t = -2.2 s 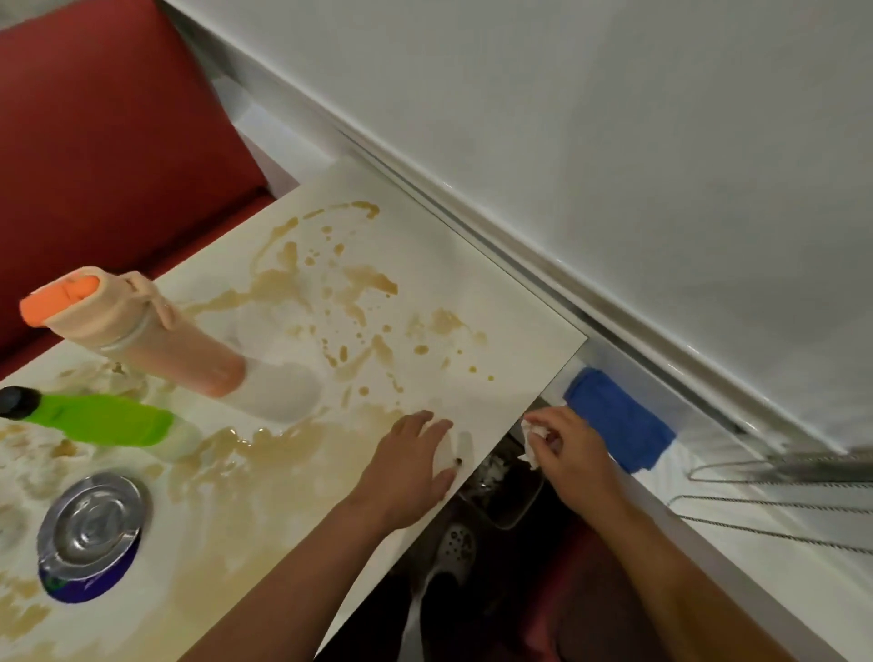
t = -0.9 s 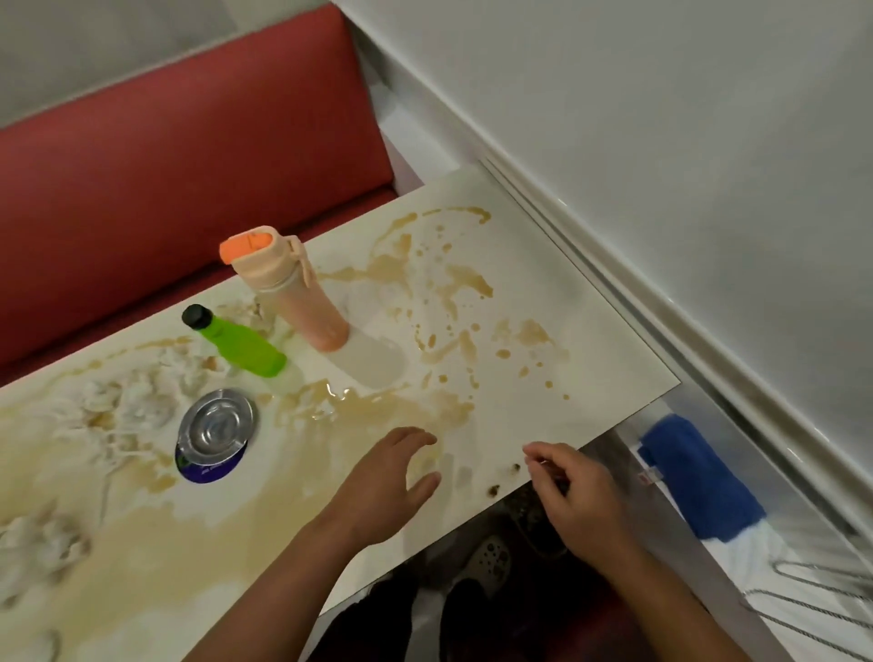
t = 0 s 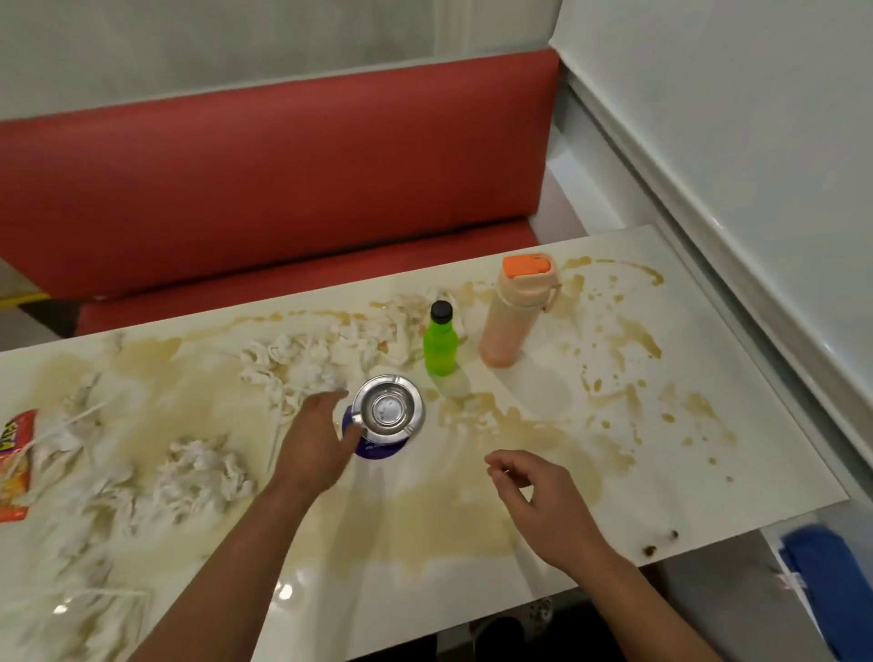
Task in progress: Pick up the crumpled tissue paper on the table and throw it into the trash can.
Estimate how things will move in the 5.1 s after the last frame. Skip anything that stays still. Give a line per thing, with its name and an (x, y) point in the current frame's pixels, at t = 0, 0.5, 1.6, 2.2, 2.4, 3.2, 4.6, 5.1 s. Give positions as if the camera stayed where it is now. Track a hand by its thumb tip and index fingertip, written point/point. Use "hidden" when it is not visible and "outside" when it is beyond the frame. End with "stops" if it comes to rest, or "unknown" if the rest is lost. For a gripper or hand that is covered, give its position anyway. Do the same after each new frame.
balled-up white tissue: (322, 378) (328, 372) (289, 452) (352, 440) (401, 440) (636, 493) (740, 584) (750, 592)
long crumpled white tissue: (355, 345) (355, 345) (344, 363) (437, 419) (493, 434) (849, 515) (740, 593) hidden
left hand: (357, 428)/(346, 395) (319, 401)/(333, 376) (280, 450)/(297, 436) (360, 452)/(357, 426) (411, 448)/(411, 431) (652, 510)/(647, 484) (753, 591)/(734, 571) (763, 605)/(748, 579)
right hand: (496, 474)/(483, 463) (400, 444)/(392, 433) (340, 366)/(327, 360) (433, 427)/(432, 403) (494, 439)/(495, 415) (869, 523)/outside (752, 607)/(753, 589) (785, 604)/(762, 575)

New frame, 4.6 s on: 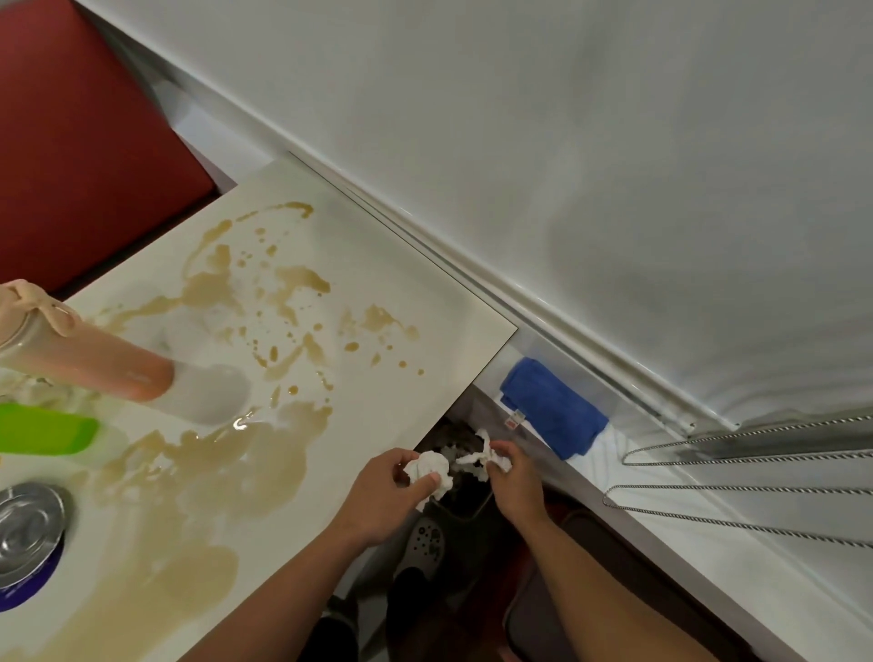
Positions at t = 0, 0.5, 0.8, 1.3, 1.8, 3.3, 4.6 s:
balled-up white tissue: (428, 471) (437, 473) (459, 464) (474, 451) hidden hidden hidden
left hand: (436, 472)/(424, 462) (444, 480)/(438, 460) (458, 480)/(451, 443) (423, 479)/(418, 427) (316, 480)/(302, 430) outside outside
right hand: (488, 464)/(490, 446) (462, 465)/(453, 447) (456, 470)/(450, 444) (467, 463)/(479, 426) (386, 471)/(384, 436) outside outside

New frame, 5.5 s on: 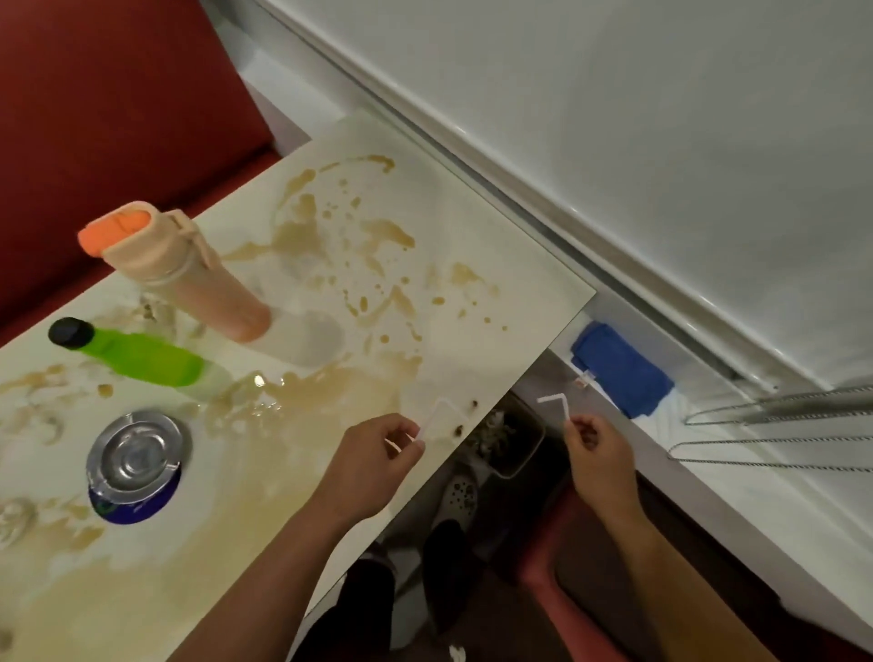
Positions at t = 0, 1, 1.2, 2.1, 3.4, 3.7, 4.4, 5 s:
white bendy straw: (427, 420) (517, 412) (518, 415) (551, 401) hidden hidden hidden hidden
left hand: (424, 444)/(421, 445) (510, 437)/(512, 439) (514, 438)/(514, 439) (495, 446)/(488, 393) (282, 548)/(273, 512) outside/(94, 626) outside outside
right hand: (567, 422)/(564, 418) (533, 420)/(533, 415) (540, 406)/(534, 408) (548, 401)/(542, 399) (392, 430)/(378, 419) (218, 544)/(202, 533) outside outside

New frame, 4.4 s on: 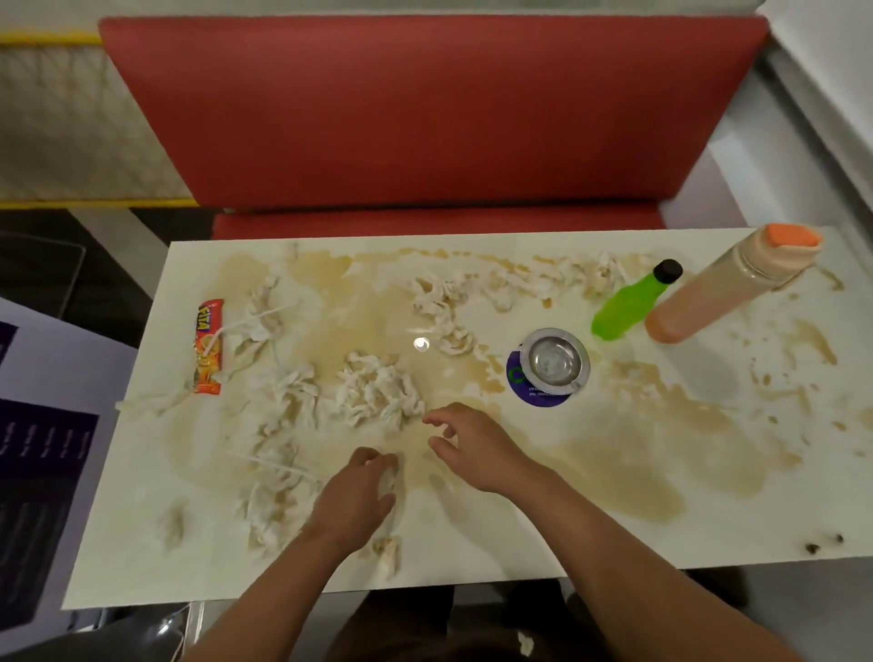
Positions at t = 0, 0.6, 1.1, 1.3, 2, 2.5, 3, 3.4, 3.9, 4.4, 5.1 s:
small white tissue wad: (387, 475) (377, 470) (372, 459) (384, 451) (613, 457) (839, 510) outside outside outside outside hidden
crumpled stained tissue: (406, 400) (402, 397) (414, 423) (439, 408) (715, 500) outside outside (811, 598) hidden hidden hidden
left hand: (391, 494)/(394, 456) (379, 470)/(388, 461) (381, 460)/(387, 450) (394, 454)/(395, 442) (617, 460)/(613, 449) (846, 522)/(842, 512) outside outside outside outside (801, 527)/(820, 504)
right hand: (430, 438)/(423, 419) (393, 413)/(411, 389) (410, 429)/(411, 410) (427, 416)/(434, 422) (702, 489)/(697, 480) outside outside (809, 596)/(816, 597) outside outside (870, 595)/(862, 578)

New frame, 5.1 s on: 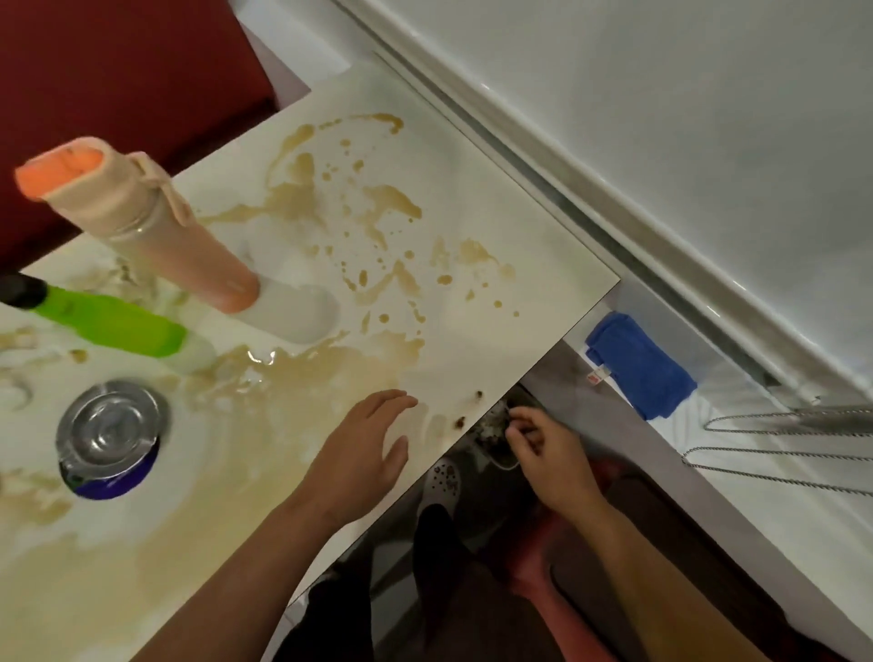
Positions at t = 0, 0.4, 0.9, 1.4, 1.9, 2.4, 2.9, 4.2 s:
crumpled white tissue piece: hidden hidden outside outside outside outside outside (372, 433)
twisted stained tissue strip: outside outside outside outside outside outside outside (532, 417)
left hand: (402, 438)/(413, 398) (161, 571)/(167, 528) outside outside outside outside outside (396, 438)/(399, 415)
right hand: (510, 431)/(508, 415) (297, 491)/(286, 469) outside/(6, 641) outside outside outside outside (551, 435)/(552, 410)

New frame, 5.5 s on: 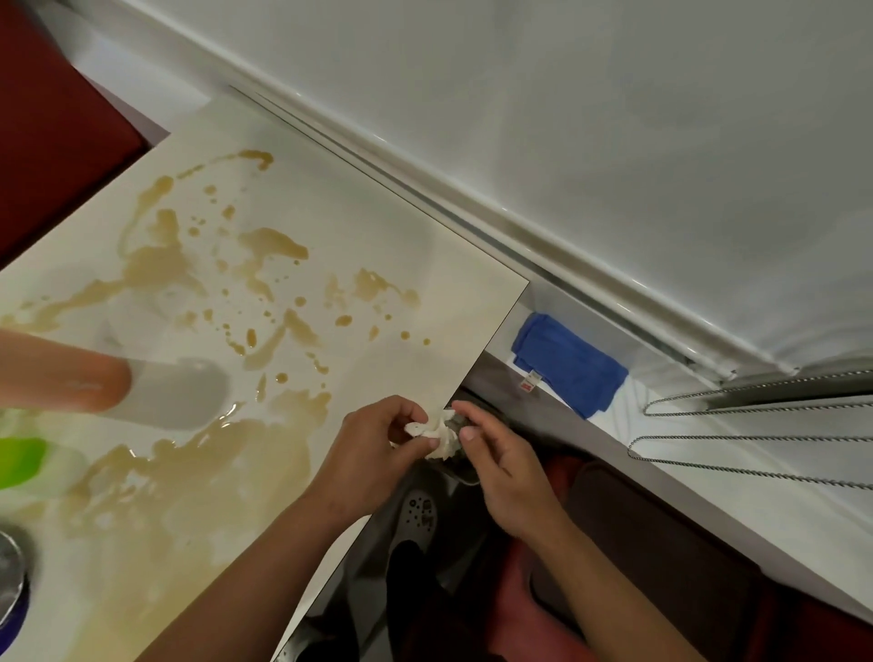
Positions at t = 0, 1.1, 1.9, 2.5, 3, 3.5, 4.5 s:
left hand: (434, 442)/(427, 428) (398, 453)/(398, 413) (93, 661)/(97, 605) outside outside outside outside
right hand: (464, 430)/(454, 404) (476, 428)/(479, 413) (252, 556)/(231, 532) outside outside outside outside

